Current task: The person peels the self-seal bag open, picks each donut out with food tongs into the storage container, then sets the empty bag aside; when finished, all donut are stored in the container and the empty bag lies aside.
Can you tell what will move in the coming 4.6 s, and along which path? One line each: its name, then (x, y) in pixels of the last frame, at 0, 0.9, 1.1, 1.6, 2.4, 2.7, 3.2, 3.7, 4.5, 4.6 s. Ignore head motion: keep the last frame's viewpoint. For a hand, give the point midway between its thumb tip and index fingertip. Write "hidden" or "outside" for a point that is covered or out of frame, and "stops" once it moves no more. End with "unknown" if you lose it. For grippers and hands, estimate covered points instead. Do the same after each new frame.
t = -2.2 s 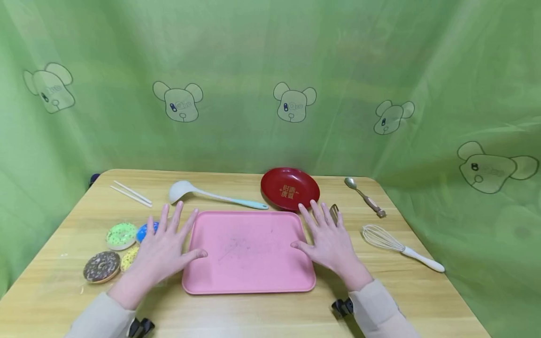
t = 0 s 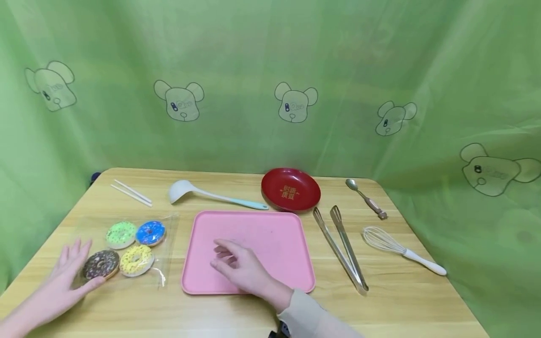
right hand: (226, 249) (174, 274) (175, 275) (177, 277) (192, 266) (180, 264) (180, 257) (191, 260) (188, 241) (190, 241)

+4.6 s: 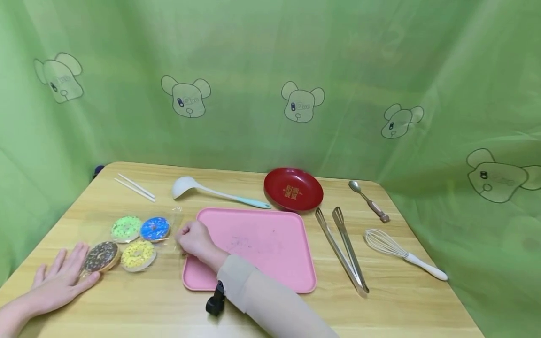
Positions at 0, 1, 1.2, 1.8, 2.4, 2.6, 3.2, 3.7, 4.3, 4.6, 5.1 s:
metal food tongs: (345, 250) (345, 250) (345, 250) (345, 250) (345, 250) (345, 250) (345, 250) (345, 250) (345, 250) (343, 245) (339, 232)
left hand: (108, 255) (109, 255) (108, 255) (108, 255) (109, 251) (120, 242) (131, 238) (122, 233) (120, 230) stops
right hand: (192, 237) (187, 225) (192, 224) (201, 223) (218, 219) (236, 219) (297, 226) (357, 237) (353, 241) (355, 239) (351, 231)

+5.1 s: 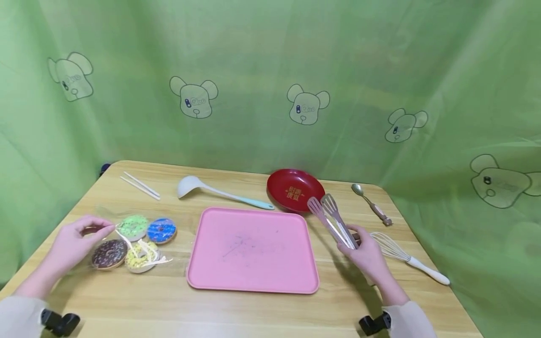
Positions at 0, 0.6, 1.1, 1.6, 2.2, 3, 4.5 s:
metal food tongs: (341, 234) (301, 220) (258, 235) (226, 251) (209, 245) (203, 243) (208, 252)
right hand: (354, 234) (319, 229) (275, 236) (244, 251) (226, 247) (219, 246) (228, 254)

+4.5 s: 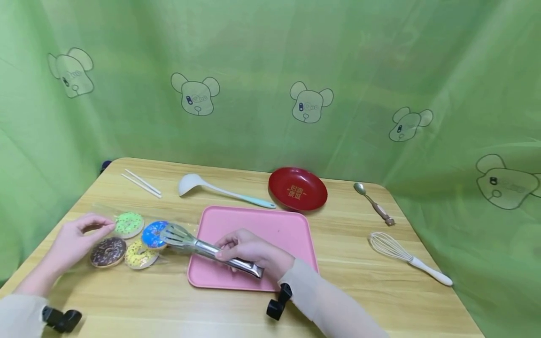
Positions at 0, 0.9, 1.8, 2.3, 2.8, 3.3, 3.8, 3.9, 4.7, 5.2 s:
metal food tongs: (209, 251) (266, 254) (321, 260) (332, 264) (316, 250) (255, 247) (220, 250) (212, 248) (189, 253) (183, 254)
blue frosted donut: (156, 235) (219, 228) (280, 226) stops
right hand: (229, 253) (285, 256) (337, 262) (348, 266) (333, 254) (275, 250) (240, 255) (234, 255) (212, 257) (206, 255)

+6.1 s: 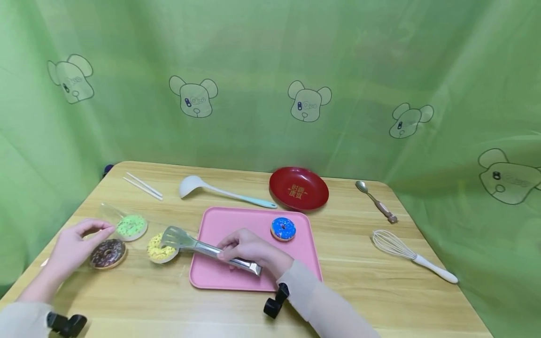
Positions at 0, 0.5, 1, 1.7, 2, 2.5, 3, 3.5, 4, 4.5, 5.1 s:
metal food tongs: (208, 250) (237, 252) (270, 257) (320, 275) (329, 280) (344, 275) (318, 260) (244, 263) (210, 260) (181, 249) (169, 243)
yellow frosted donut: (162, 248) (192, 246) (223, 244) (271, 258) (282, 261) stops
right hand: (231, 253) (258, 254) (290, 259) (338, 278) (348, 281) (360, 276) (337, 265) (268, 266) (233, 264) (204, 254) (192, 248)

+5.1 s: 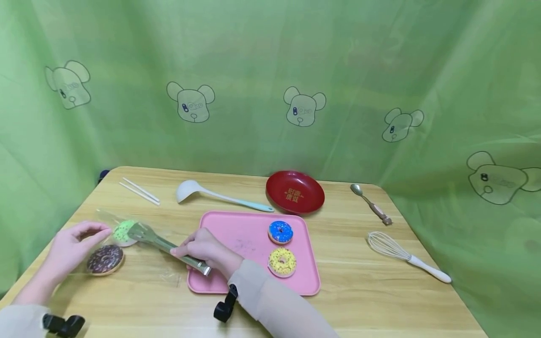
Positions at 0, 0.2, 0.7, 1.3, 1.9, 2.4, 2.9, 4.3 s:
metal food tongs: (167, 247) (168, 247) (179, 248) (198, 254) (230, 261) (268, 257) (273, 251) (226, 258)
green frosted donut: (127, 233) (127, 232) (135, 231) (150, 237) (179, 242) (220, 232) (230, 228) (232, 228)
right hand: (190, 252) (189, 252) (200, 253) (221, 259) (253, 264) (287, 261) (292, 254) (248, 261)

